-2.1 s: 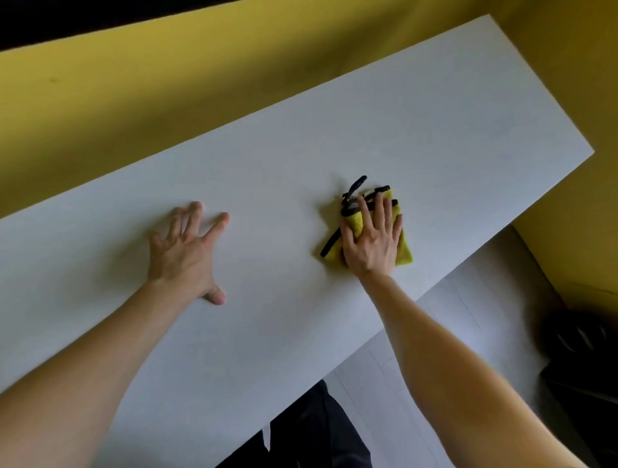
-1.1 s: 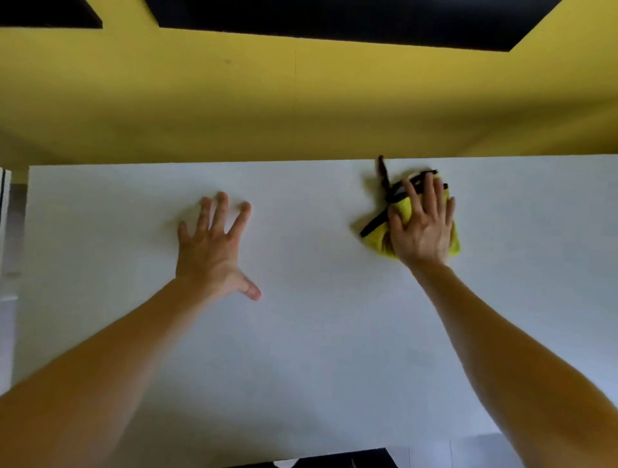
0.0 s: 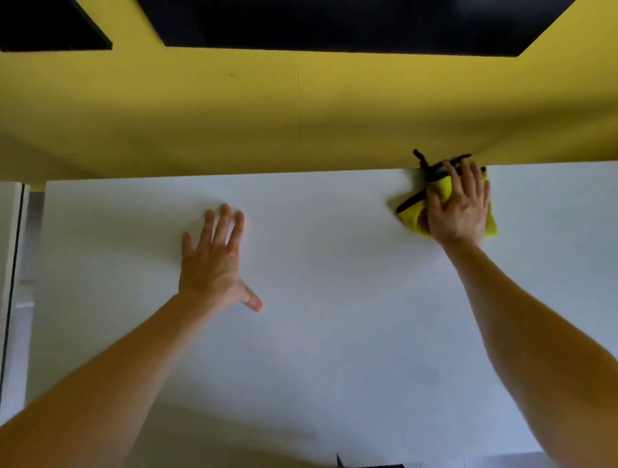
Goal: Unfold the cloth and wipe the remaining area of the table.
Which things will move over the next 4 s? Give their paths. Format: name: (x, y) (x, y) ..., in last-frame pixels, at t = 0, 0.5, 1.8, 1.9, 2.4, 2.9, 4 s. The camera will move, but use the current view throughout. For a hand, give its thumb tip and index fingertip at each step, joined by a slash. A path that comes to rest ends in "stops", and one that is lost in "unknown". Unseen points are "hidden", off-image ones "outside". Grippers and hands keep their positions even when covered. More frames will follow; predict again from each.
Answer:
yellow cloth with black trim: (450, 201) (395, 214) (548, 196) (482, 215) (529, 212) (558, 229) (563, 280)
left hand: (270, 310)/(236, 208) (271, 309)/(236, 207) (401, 324)/(387, 228) (403, 324)/(388, 229) (403, 328)/(391, 231) (401, 329)/(388, 232) (401, 331)/(385, 234)
right hand: (428, 191)/(448, 166) (372, 212)/(380, 180) (527, 185)/(542, 163) (457, 219)/(471, 184) (501, 215)/(520, 186) (527, 229)/(542, 201) (525, 286)/(545, 262)

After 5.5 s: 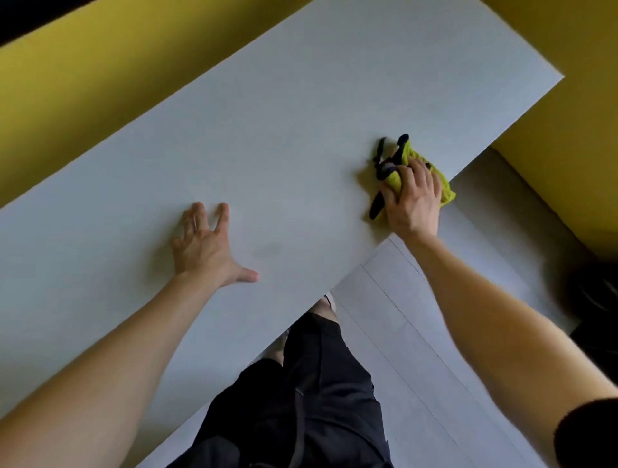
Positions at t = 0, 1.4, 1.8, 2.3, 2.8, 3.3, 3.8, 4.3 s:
yellow cloth with black trim: (410, 183) (359, 220) (371, 229) (512, 220) (568, 145) (498, 142) (414, 162) (418, 161)
left hand: (265, 276)/(221, 198) (265, 267)/(246, 222) (332, 218)/(334, 208) (482, 173)/(471, 188) (591, 47)/(517, 71) (482, 124)/(496, 98) (358, 189)/(335, 125) (357, 188)/(357, 122)
right hand: (384, 185)/(397, 170) (353, 248)/(359, 273) (390, 247)/(398, 246) (563, 225)/(555, 203) (617, 150)/outside (503, 114)/(488, 122) (392, 192)/(394, 166) (418, 179)/(416, 170)

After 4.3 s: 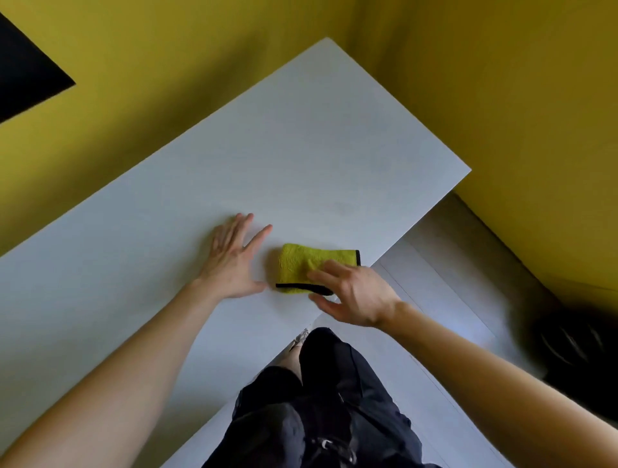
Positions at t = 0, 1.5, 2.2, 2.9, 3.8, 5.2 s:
yellow cloth with black trim: (317, 269) (412, 183) (309, 240) (273, 197) (286, 113) (178, 172)
left hand: (267, 287)/(267, 222) (276, 300)/(277, 215) (279, 295)/(272, 212) (183, 222)/(164, 204) (178, 223)/(165, 203) (178, 226)/(154, 208)
right hand: (314, 291)/(316, 276) (396, 178)/(416, 153) (289, 247)/(288, 219) (268, 202)/(253, 176) (271, 114)/(273, 91) (161, 174)/(141, 154)

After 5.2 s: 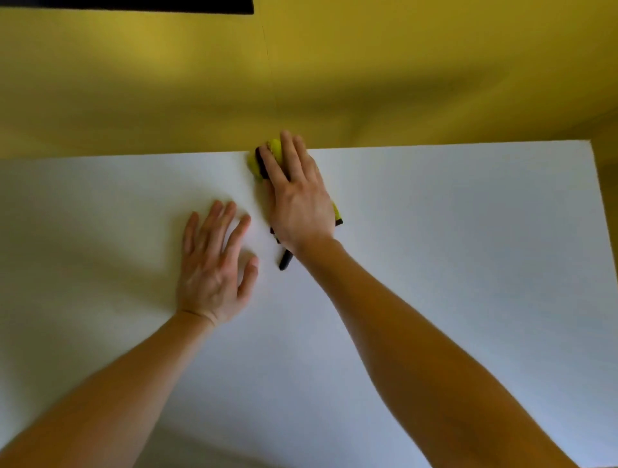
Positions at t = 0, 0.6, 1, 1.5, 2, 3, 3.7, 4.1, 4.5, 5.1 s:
yellow cloth with black trim: (292, 191) (300, 186) (451, 189) (579, 182) (588, 180) (522, 227) (596, 202) (586, 263) (507, 326) (567, 351)
left hand: (249, 251)/(239, 212) (251, 253)/(241, 213) (250, 251)/(240, 210) (400, 261)/(397, 222) stops
right hand: (272, 183)/(268, 145) (288, 189)/(278, 138) (440, 174)/(465, 142) (576, 166)/(591, 135) (581, 164)/(588, 130) (509, 224)/(493, 199) (589, 190)/(592, 157) (576, 250)/(576, 219) (497, 319)/(487, 288) (562, 342)/(571, 311)

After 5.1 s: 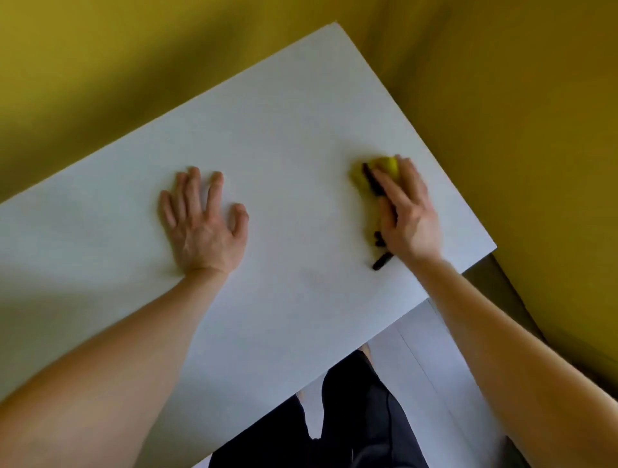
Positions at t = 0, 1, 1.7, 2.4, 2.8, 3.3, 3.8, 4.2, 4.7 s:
yellow cloth with black trim: (393, 200) (203, 292) (379, 206) (486, 229) (403, 192) (435, 224) (443, 227) (452, 234) (425, 163)
left hand: (234, 204)/(212, 174) (171, 384)/(101, 302) (171, 332)/(168, 272) (326, 277)/(344, 175) (330, 274)/(348, 171) (326, 275)/(344, 172) (326, 275)/(341, 173) (322, 263)/(337, 171) (324, 262)/(338, 171)
right hand: (387, 195)/(379, 166) (199, 295)/(162, 291) (376, 209)/(365, 173) (482, 227)/(494, 198) (398, 199)/(391, 162) (437, 225)/(427, 196) (442, 220)/(444, 193) (442, 212)/(444, 184) (430, 205)/(412, 185)

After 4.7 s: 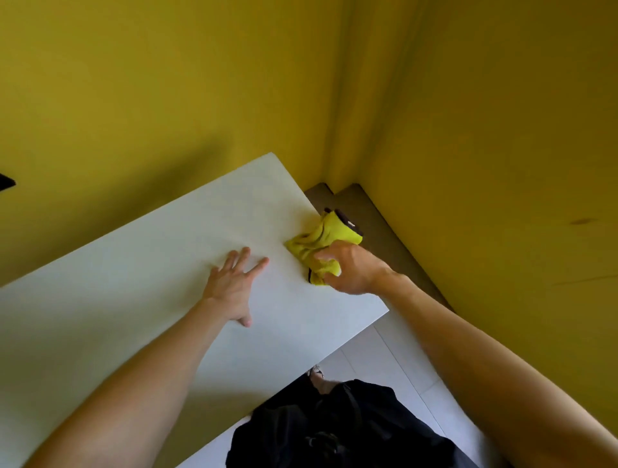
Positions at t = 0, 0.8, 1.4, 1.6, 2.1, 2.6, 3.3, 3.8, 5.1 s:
yellow cloth with black trim: (325, 246) (287, 191) (272, 176) (284, 190) (275, 176) (270, 173) (287, 196) (305, 218) (352, 278)
left hand: (253, 323)/(266, 252) (279, 268)/(256, 198) (278, 272)/(257, 202) (280, 272)/(258, 202) (279, 272)/(258, 202) (279, 272)/(258, 202) (279, 271)/(260, 199) (286, 290)/(278, 229) (281, 326)/(287, 244)
right hand: (329, 278)/(320, 262) (282, 181)/(297, 183) (264, 159)/(277, 149) (280, 177)/(288, 168) (271, 165)/(279, 158) (267, 160)/(277, 157) (286, 184)/(294, 183) (300, 203)/(308, 203) (342, 254)/(350, 258)

